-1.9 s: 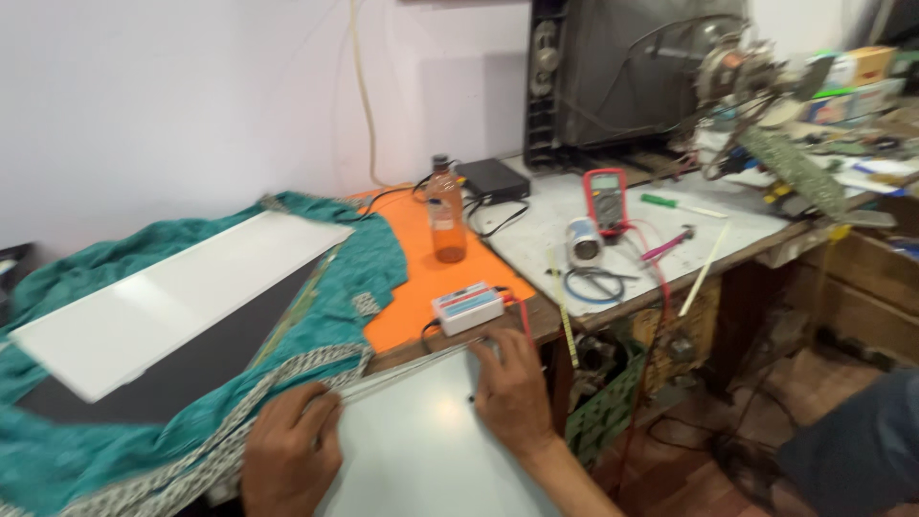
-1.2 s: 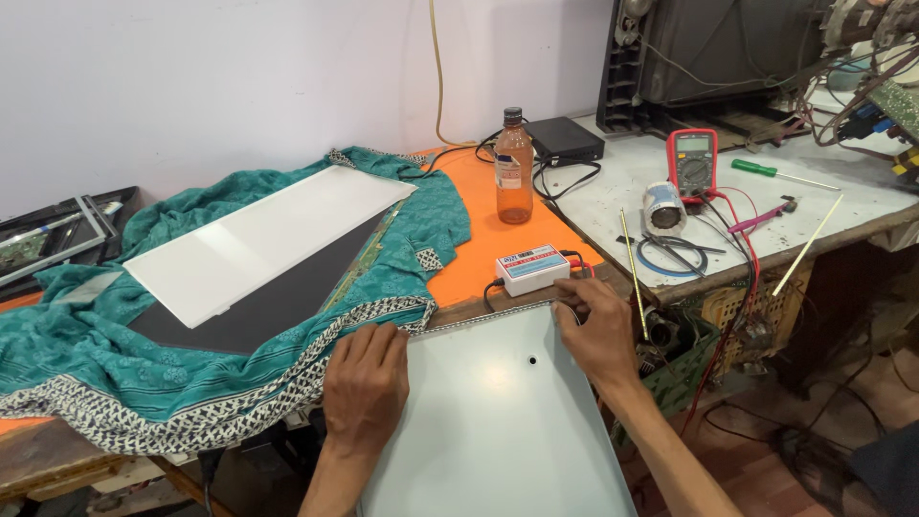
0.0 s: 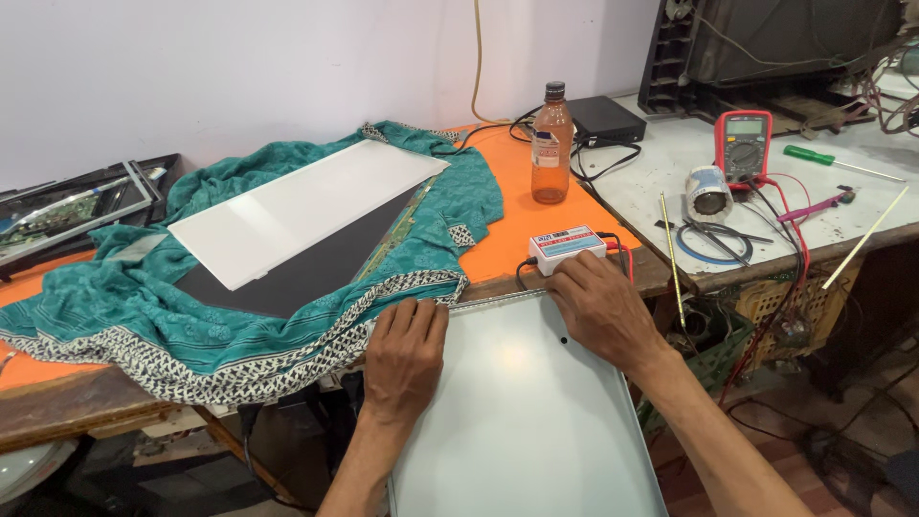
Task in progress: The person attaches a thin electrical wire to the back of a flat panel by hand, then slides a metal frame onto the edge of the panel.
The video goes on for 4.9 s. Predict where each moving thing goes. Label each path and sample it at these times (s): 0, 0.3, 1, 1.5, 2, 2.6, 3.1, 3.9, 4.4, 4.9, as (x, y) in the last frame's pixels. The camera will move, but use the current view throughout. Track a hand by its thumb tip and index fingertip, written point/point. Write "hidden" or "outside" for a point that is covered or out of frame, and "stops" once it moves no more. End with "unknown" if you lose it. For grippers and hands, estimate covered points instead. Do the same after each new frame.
pale gray metal back panel: (517, 424) (517, 424) (512, 425) (504, 421) (503, 422) (504, 428) (499, 431) (504, 425) (507, 422) (509, 417)
left hand: (431, 326)/(438, 303) (437, 323)/(442, 301) (439, 327)/(443, 301) (439, 327)/(444, 299) (440, 331)/(443, 300) (441, 334)/(442, 302) (405, 326)/(374, 299) (449, 361)/(455, 325) (481, 358)/(464, 317) (515, 364)/(502, 314)
right hand: (553, 298)/(554, 287) (555, 295)/(555, 287) (558, 310)/(531, 287) (534, 334)/(508, 301) (538, 341)/(511, 295) (539, 345)/(509, 300) (539, 345)/(510, 303) (534, 341)/(511, 302) stops

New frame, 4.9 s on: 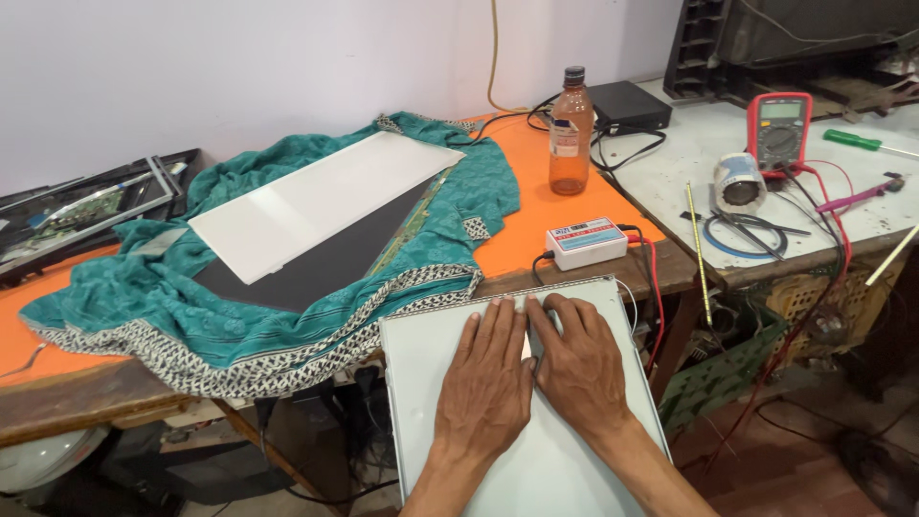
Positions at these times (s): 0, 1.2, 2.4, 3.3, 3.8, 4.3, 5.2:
pale gray metal back panel: (524, 416) (527, 401) (541, 412) (545, 421) (542, 422) (544, 421) (523, 401)
left hand: (530, 362)/(517, 311) (527, 363)/(509, 311) (530, 361)/(514, 309) (525, 367)/(491, 315) (524, 367)/(496, 317) (525, 364)/(497, 316) (457, 305)/(462, 298)
right hand: (547, 342)/(530, 296) (757, 275)/(756, 258) (582, 328)/(575, 284) (581, 339)/(566, 293) (580, 339)/(546, 298) (575, 341)/(546, 296) (523, 295)/(521, 282)

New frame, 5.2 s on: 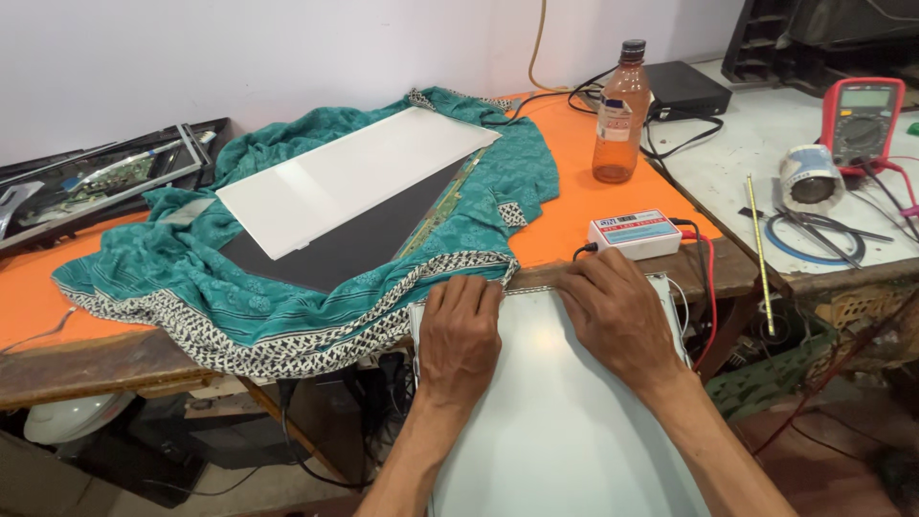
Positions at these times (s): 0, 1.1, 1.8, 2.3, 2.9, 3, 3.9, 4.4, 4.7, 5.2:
pale gray metal back panel: (557, 414) (552, 380) (559, 393) (559, 397) (554, 396) (556, 394) (563, 396) (568, 399) (569, 398) (577, 395)
left hand: (489, 302)/(494, 294) (496, 335)/(501, 295) (513, 355)/(495, 310) (507, 354)/(473, 308) (506, 352)/(477, 304) (508, 352)/(477, 304) (506, 351)/(476, 306) (505, 302)/(513, 296) (505, 302)/(511, 298) (473, 321)/(442, 286)
right hand: (562, 295)/(561, 281) (587, 315)/(582, 280) (600, 313)/(595, 290) (603, 317)/(600, 293) (592, 322)/(588, 287) (592, 319)/(590, 286) (624, 300)/(626, 274) (631, 293)/(626, 277) (630, 289)/(624, 273) (677, 296)/(692, 266)

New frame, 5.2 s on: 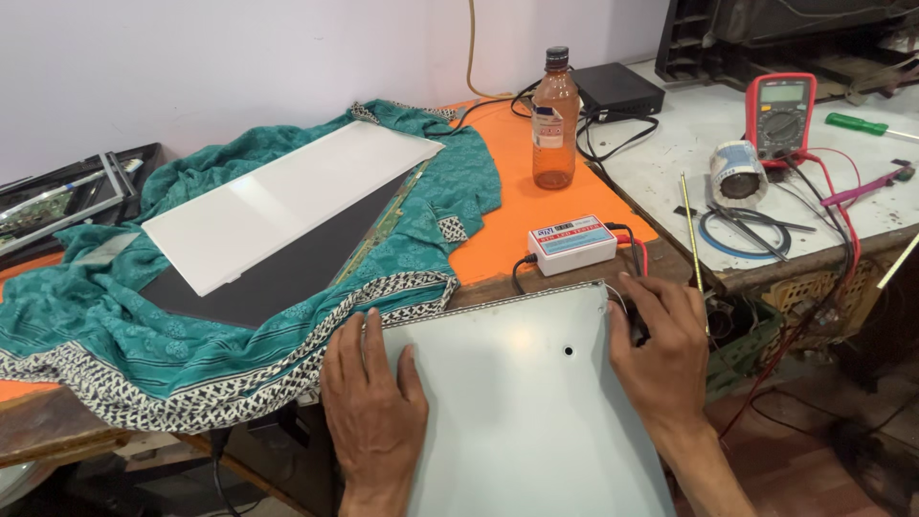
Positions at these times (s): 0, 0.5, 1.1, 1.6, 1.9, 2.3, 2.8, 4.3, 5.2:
pale gray metal back panel: (517, 422) (509, 421) (508, 425) (509, 427) (505, 426) (505, 425) (504, 421) (524, 432) (507, 444)
thin blue-backed LED strip with white wire: (480, 306) (480, 308) (463, 312) (467, 316) (474, 315) (475, 313) (481, 313) (470, 326) (440, 346)
left hand: (407, 352)/(370, 317) (379, 365)/(357, 341) (361, 368)/(339, 344) (356, 367)/(340, 343) (359, 367)/(354, 349) (358, 355)/(344, 331) (352, 350)/(355, 339) (335, 368)/(325, 345) (348, 384)/(340, 357)
right hand: (613, 308)/(624, 277) (622, 294)/(616, 253) (579, 306)/(570, 280) (581, 309)/(582, 288) (592, 308)/(601, 284) (617, 303)/(606, 282) (619, 298)/(604, 273) (621, 300)/(614, 286) (556, 318)/(542, 303)

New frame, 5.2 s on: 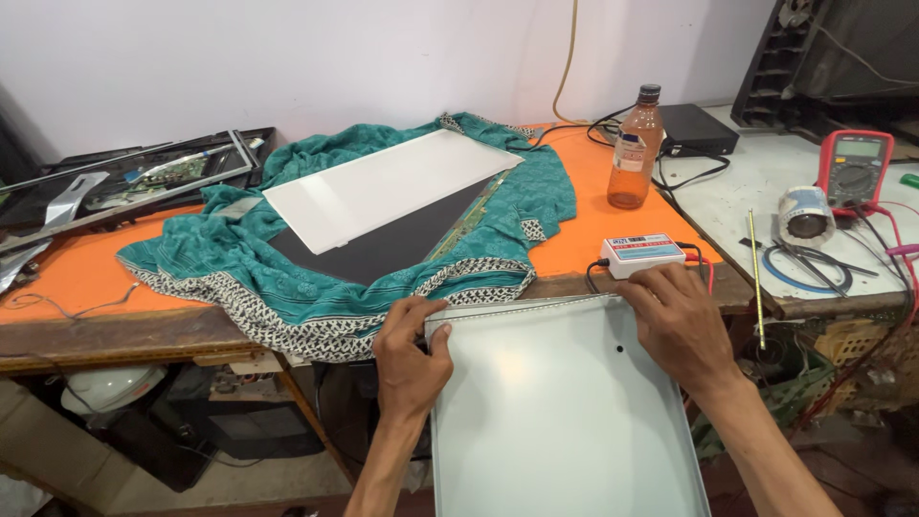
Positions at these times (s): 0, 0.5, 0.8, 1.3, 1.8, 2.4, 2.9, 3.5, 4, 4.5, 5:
pale gray metal back panel: (554, 424) (556, 413) (572, 404) (576, 458) stops
thin blue-backed LED strip with white wire: (528, 307) (528, 339) (524, 352) (529, 352) (547, 380) (554, 432) (551, 428) (547, 427) (547, 424) (549, 430) (550, 431)
left hand: (446, 328)/(444, 304) (444, 323)/(445, 304) (471, 304)/(473, 288) (398, 348)/(424, 342) (519, 419)/(532, 389) (585, 369)/(603, 346) (600, 326)/(612, 290) (626, 329)/(616, 291) stops
right hand: (634, 299)/(624, 284) (628, 298)/(623, 289) (628, 309)/(623, 301) (619, 316)/(616, 311) (622, 357)/(611, 341) (594, 385)/(604, 355) (595, 386)/(610, 357) (594, 391)/(611, 358) stops

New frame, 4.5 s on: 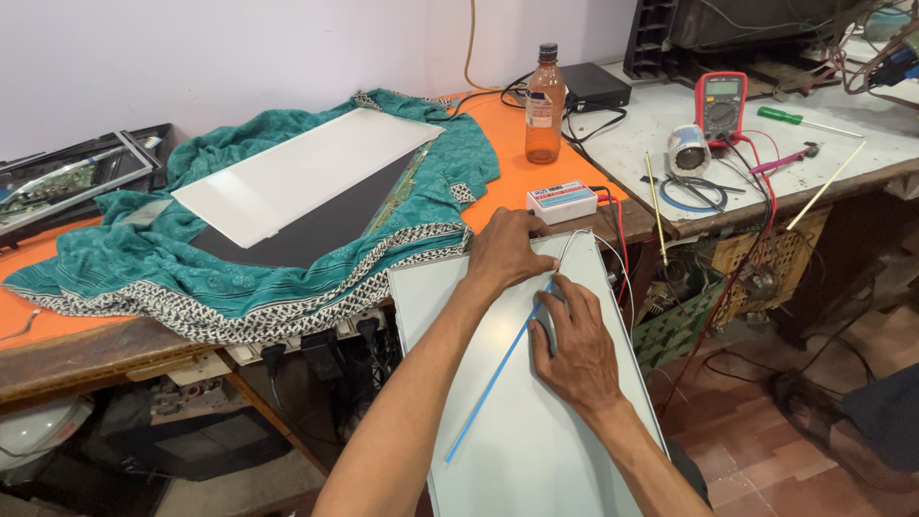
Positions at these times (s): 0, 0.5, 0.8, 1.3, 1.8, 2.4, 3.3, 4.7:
thin blue-backed LED strip with white wire: (501, 366) (502, 367) (502, 370) (498, 371) (493, 362) (496, 356) (501, 344) (493, 353)
left hand: (554, 268)/(540, 239) (551, 269)/(541, 235) (555, 272)/(540, 238) (555, 278)/(538, 239) (560, 275)/(543, 230) (559, 274)/(544, 233) (558, 270)/(542, 232) (529, 338)/(554, 299)
right hand: (535, 325)/(543, 293) (536, 327)/(544, 296) (532, 329)/(545, 296) (530, 331)/(548, 292) (535, 332)/(546, 300) (534, 345)/(534, 313) (504, 385)/(497, 358) (474, 430)/(461, 407)

